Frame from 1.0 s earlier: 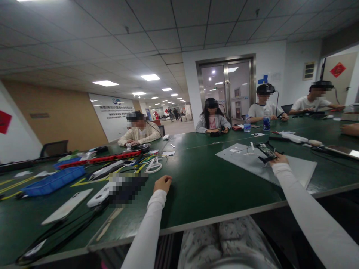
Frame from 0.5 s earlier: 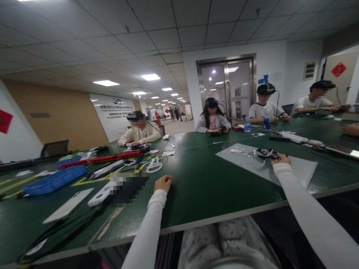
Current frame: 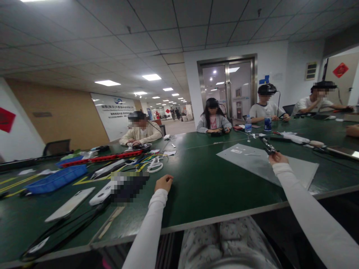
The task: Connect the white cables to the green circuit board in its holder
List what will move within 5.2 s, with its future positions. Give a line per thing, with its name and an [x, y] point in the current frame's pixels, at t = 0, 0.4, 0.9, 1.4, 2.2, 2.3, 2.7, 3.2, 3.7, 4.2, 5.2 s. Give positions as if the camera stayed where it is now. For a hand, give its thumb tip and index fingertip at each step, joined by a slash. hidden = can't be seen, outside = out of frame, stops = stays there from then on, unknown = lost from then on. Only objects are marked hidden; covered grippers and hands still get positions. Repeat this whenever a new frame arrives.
green circuit board in black holder: hidden [233, 149] [216, 166] [218, 168] [216, 168] [216, 168] [218, 168] [217, 168] [217, 169] [214, 173] [213, 176]
white flat ribbon cable: hidden [212, 151] [201, 174] [199, 173] [196, 171] [195, 171] [178, 166] [167, 175] [169, 175] [167, 177] [167, 177]
left hand: [171, 180]/[173, 178] [172, 179]/[174, 177] [192, 168]/[196, 171] unknown

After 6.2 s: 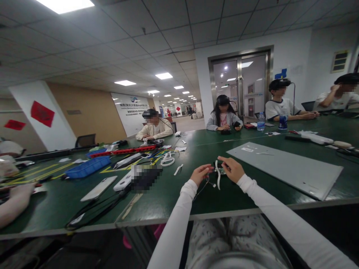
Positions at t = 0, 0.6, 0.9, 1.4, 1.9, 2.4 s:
white flat ribbon cable: [218, 175] [220, 187] [221, 189] [215, 173] [214, 173] [173, 165]
left hand: [209, 169]/[211, 165] [213, 173]/[213, 169] [212, 172]/[212, 169] [208, 167]/[209, 168] [208, 173]/[208, 172] [171, 172]/[170, 171]
right hand: [224, 166]/[218, 158] [225, 176]/[215, 173] [223, 178]/[219, 178] [221, 174]/[221, 175] [222, 172]/[222, 172] [224, 169]/[222, 167]

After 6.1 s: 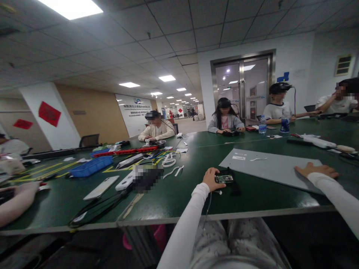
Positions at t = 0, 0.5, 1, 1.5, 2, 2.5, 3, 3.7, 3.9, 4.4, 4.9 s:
green circuit board in black holder: [224, 179] [223, 178] [223, 169] [215, 160] [220, 160] [220, 162] [224, 165] [232, 167] [232, 167] [230, 169] [224, 174]
large grey flat panel: [273, 168] [271, 167] [267, 167] [249, 171] [218, 183] [225, 185] stops
white flat ribbon cable: [258, 159] [258, 159] [258, 159] [258, 159] [258, 159] [258, 159] [258, 159] [258, 159] [258, 159] [212, 167] [206, 162]
left hand: [225, 187]/[220, 173] [221, 189]/[217, 164] [219, 181]/[213, 160] [212, 168]/[204, 154] [217, 170]/[209, 154] [216, 171]/[208, 155] [221, 175]/[212, 156] [210, 170]/[209, 170] [213, 177]/[212, 176] [210, 174]/[209, 174] [207, 167]/[205, 167]
right hand: [295, 165]/[311, 166] [293, 164]/[308, 166] [289, 164]/[303, 165] [262, 166]/[274, 164] [242, 171]/[251, 169] [274, 168]/[275, 165] [249, 155]/[245, 154] [236, 160]/[236, 156] [235, 160]/[235, 158] [234, 162]/[234, 158] [228, 166]/[228, 159]

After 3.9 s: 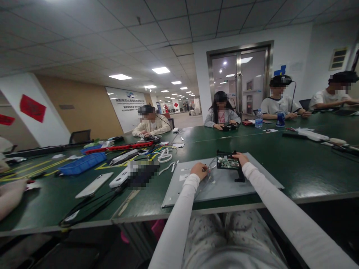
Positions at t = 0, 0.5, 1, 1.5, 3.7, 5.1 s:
green circuit board in black holder: [228, 162] [227, 164] [221, 169] stops
white flat ribbon cable: [210, 163] [208, 163] [203, 157] [206, 157] [207, 168] [205, 176]
left hand: [210, 172]/[208, 171] [206, 169]/[206, 169] [203, 162]/[202, 163] [206, 163]/[204, 163] [203, 165]/[202, 163] [201, 172]/[204, 168]
right hand: [232, 155]/[232, 153] [231, 157]/[231, 153] [224, 161]/[224, 154] [227, 162]/[227, 153] [211, 172]/[209, 169] [211, 179]/[210, 180]

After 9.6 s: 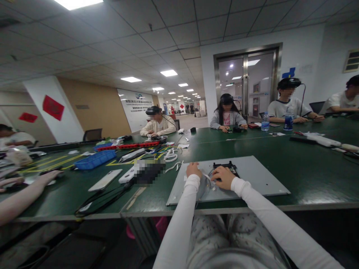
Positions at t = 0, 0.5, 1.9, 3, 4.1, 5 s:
white flat ribbon cable: [178, 166] [178, 166] [179, 165] [181, 165] [188, 155] [226, 165]
left hand: [198, 171]/[199, 165] [185, 170]/[182, 170] [185, 169]/[181, 166] [188, 171]/[181, 165] [197, 171]/[189, 159] [229, 189]/[227, 170]
right hand: [217, 182]/[212, 182] [216, 183]/[212, 182] [216, 183]/[212, 182] [219, 173]/[217, 172] [255, 175]/[260, 170] [244, 174]/[245, 161]

